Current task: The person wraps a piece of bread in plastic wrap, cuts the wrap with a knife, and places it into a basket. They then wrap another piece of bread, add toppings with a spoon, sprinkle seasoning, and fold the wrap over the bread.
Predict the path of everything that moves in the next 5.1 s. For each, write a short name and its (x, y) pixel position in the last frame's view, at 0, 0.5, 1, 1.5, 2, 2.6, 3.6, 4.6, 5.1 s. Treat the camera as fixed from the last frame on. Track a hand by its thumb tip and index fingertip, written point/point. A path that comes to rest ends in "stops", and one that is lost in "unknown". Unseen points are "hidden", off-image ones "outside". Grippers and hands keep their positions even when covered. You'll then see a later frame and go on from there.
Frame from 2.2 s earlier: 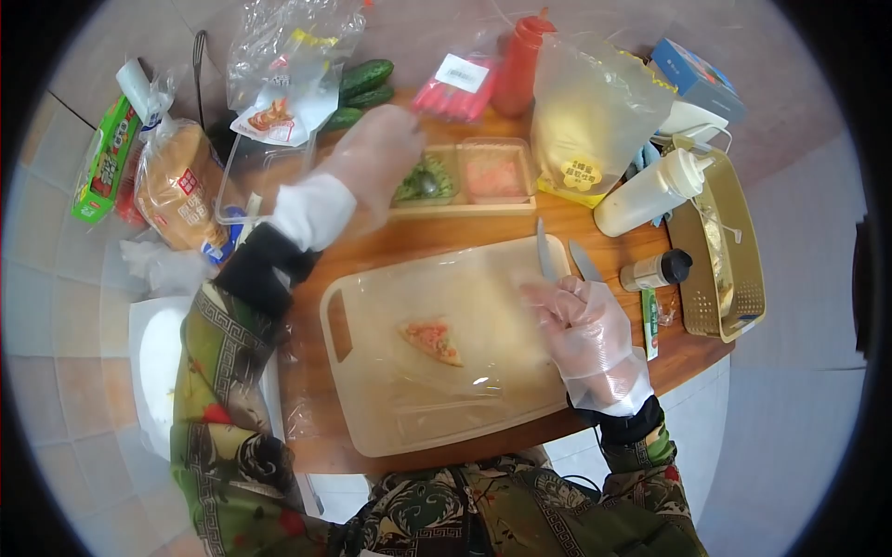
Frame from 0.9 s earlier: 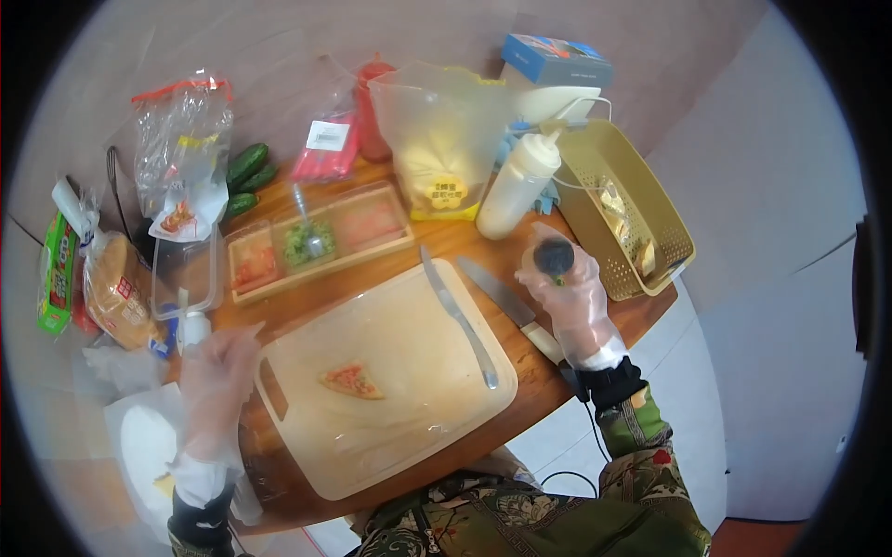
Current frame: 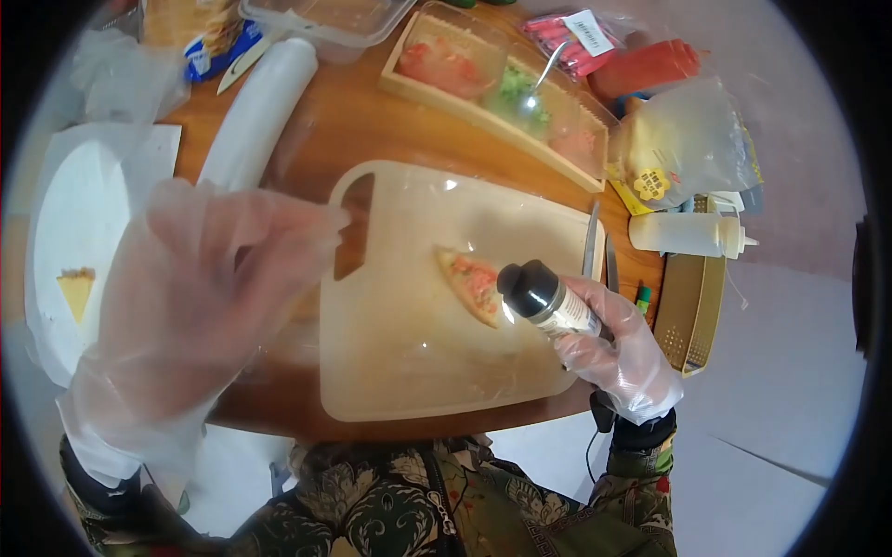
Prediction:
seasoning shaker with black cap: (555, 304) (536, 310) (530, 307) (539, 310) (544, 313) (540, 312) (543, 312) (532, 319) (548, 312)
left hand: (294, 246)/(310, 231) (287, 265)/(303, 244) (303, 273)/(311, 256) (314, 285)/(329, 262) (320, 283)/(327, 269) (320, 295)/(331, 275) (317, 295)/(324, 271) (339, 307)/(345, 287) (350, 303)/(351, 288)
right hand: (555, 342)/(548, 291) (537, 336)/(536, 291) (533, 338)/(535, 290) (531, 340)/(537, 290) (537, 343)/(547, 290) (527, 347)/(543, 286) (524, 359)/(550, 289) (534, 359)/(550, 290) (546, 352)/(556, 292)

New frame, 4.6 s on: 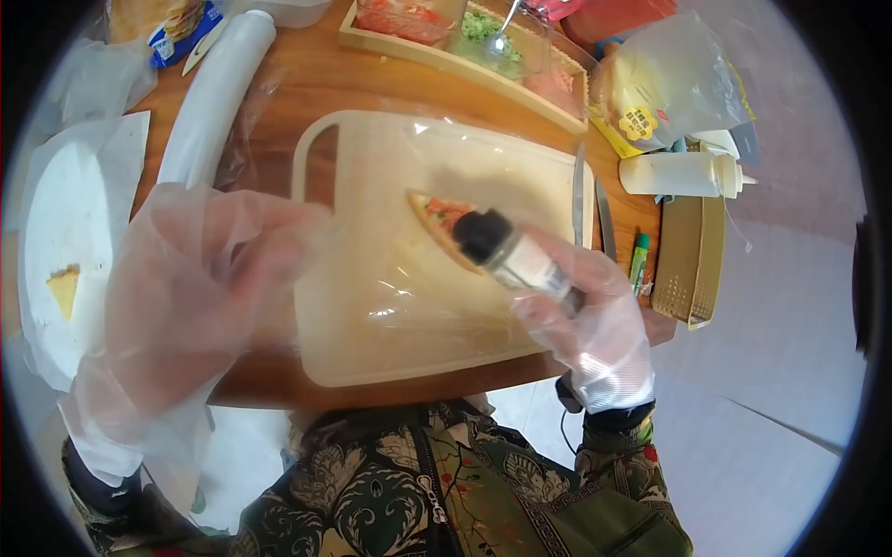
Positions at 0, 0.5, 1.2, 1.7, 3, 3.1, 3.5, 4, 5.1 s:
seasoning shaker with black cap: (514, 258) (531, 250) (660, 276) (669, 242) (662, 236) stops
steel table knife: (578, 203) (578, 203) (578, 203) (578, 203) (594, 233) (581, 231) (621, 240) (655, 257) (607, 273)
white squeeze bottle nozzle cap: (729, 175) (729, 175) (729, 175) (729, 175) (731, 181) (740, 179) (770, 173) (586, 94) (603, 162)
left hand: (293, 250)/(302, 232) (301, 242)/(308, 232) (388, 218)/(377, 210) (657, 239)/(633, 230) (728, 191)/(717, 154) (738, 197)/(727, 159) (770, 201)/(746, 168) (594, 89)/(559, 82) (614, 88)/(585, 148)
right hand: (520, 302)/(532, 227) (533, 294)/(539, 229) (623, 304)/(642, 259) (644, 234)/(667, 218) (600, 270)/(616, 238) (587, 269)/(609, 247) (623, 269)/(622, 247) (659, 317)/(654, 288) (627, 332)/(641, 293)

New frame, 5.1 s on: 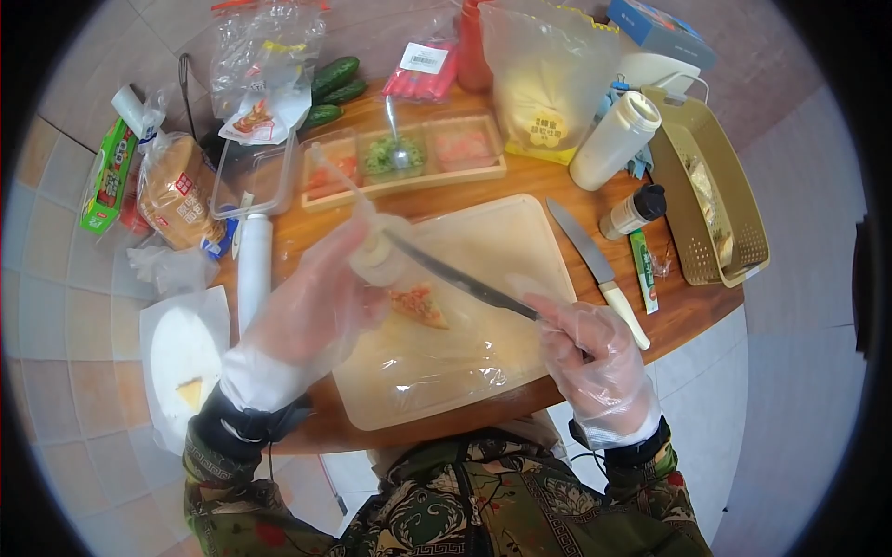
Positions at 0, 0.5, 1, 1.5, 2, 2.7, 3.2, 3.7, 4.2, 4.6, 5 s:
steel table knife: (492, 297) (488, 306) (516, 325) (512, 325) (506, 324) (498, 324) (507, 327) (515, 333) (521, 336) stops
white squeeze bottle nozzle cap: (381, 251) (383, 255) (337, 246) (330, 261) (332, 266) (333, 270) stops
left hand: (345, 220)/(394, 237) (349, 221)/(399, 243) (310, 243)/(349, 232) (300, 243)/(337, 247) (307, 251)/(341, 246) (305, 248)/(342, 254) (308, 246)/(342, 251) (304, 249)/(342, 253) (306, 253)/(343, 256) (307, 268)/(338, 256) (309, 260)/(344, 255)
right hand: (546, 335)/(529, 299) (545, 342)/(525, 309) (568, 362)/(549, 332) (562, 358)/(541, 347) (554, 362)/(528, 343) (554, 361)/(522, 344) (555, 361)/(527, 344) (556, 369)/(541, 356) (559, 373)/(538, 357) (558, 373)/(535, 356) (560, 377)/(542, 358)

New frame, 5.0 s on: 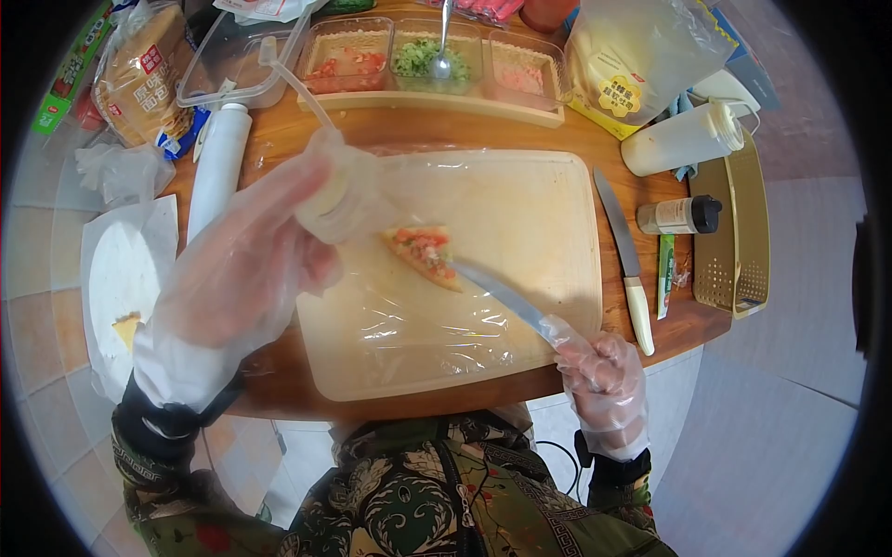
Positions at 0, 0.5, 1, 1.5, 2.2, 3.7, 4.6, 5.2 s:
steel table knife: (537, 319) (542, 321) (547, 326) (534, 301) (529, 294) (535, 294) (519, 295) (562, 299)
white squeeze bottle nozzle cap: (336, 196) (333, 197) (330, 191) (297, 202) (324, 195) (315, 198) stops
left hand: (306, 169)/(358, 171) (304, 166)/(352, 165) (295, 165)/(347, 163) (276, 171)/(329, 176) (290, 264)/(301, 179) (287, 256)/(299, 172) (277, 252)/(301, 167) (282, 248)/(305, 179)
right hand: (571, 371)/(562, 348) (577, 370)/(571, 344) (581, 364)/(575, 335) (570, 358)/(563, 331) (576, 353)/(563, 323) (576, 338)/(567, 310) (565, 323)/(545, 310) (603, 340)/(586, 314)

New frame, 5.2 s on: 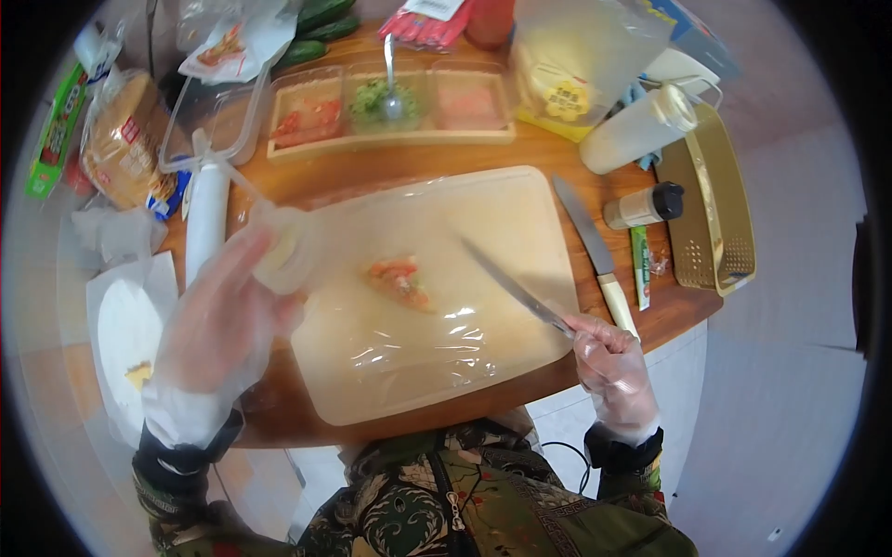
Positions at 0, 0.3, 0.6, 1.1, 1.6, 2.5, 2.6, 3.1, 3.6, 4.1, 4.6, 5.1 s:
steel table knife: (535, 306) (567, 246) (565, 224) (557, 220) (559, 215) (497, 186) stops
white squeeze bottle nozzle cap: (284, 249) (317, 244) (348, 242) (453, 146) (638, 63) (640, 97) (658, 99) (676, 108) (682, 104) stops
left hand: (267, 295)/(280, 232) (286, 253)/(305, 219) (317, 296)/(325, 225) (544, 140)/(505, 158) (746, 123)/(715, 104) (687, 143)/(665, 98) (707, 159)/(679, 119) (604, 227)/(607, 203) (163, 254)/(165, 260) (211, 343)/(218, 346) (272, 334)/(269, 334) (132, 390)/(127, 363)
right hand: (578, 340)/(560, 318) (577, 295)/(576, 262) (570, 262)/(577, 223) (569, 287)/(577, 259) (566, 288)/(578, 265) (586, 326)/(590, 303) (580, 326)/(584, 302) (524, 348)/(518, 321) (351, 371)/(317, 340) (439, 262)/(409, 221) (513, 313)/(504, 277) (309, 347)/(261, 320)

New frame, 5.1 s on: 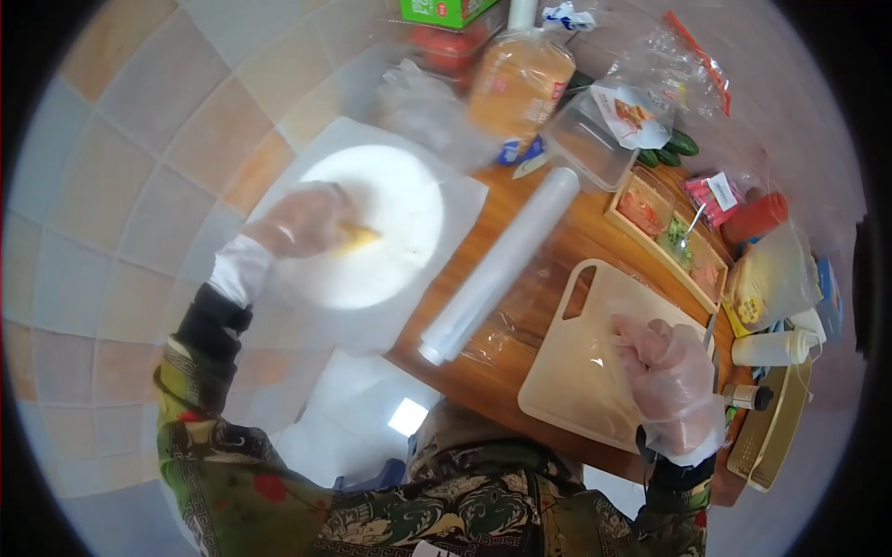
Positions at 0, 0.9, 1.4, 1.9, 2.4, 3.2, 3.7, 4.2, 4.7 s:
plain triangular bread slice: (355, 238) (448, 195) (668, 395) (674, 371) (657, 350) (638, 349) (631, 349) stops
left hand: (338, 238)/(349, 214) (450, 219)/(454, 201) (664, 388)/(689, 402) (691, 346)/(682, 325) (662, 307)/(649, 295) (641, 324)/(631, 323) (636, 322)/(628, 321) (633, 321)/(621, 319) (629, 321)/(618, 321)
right hand: (631, 350)/(626, 317) (699, 358)/(697, 322) (716, 395)/(692, 370) (701, 382)/(688, 362) (681, 352)/(670, 347) (664, 342)/(653, 340) (655, 340)/(647, 335) (649, 339)/(649, 330) (654, 347)/(659, 334)

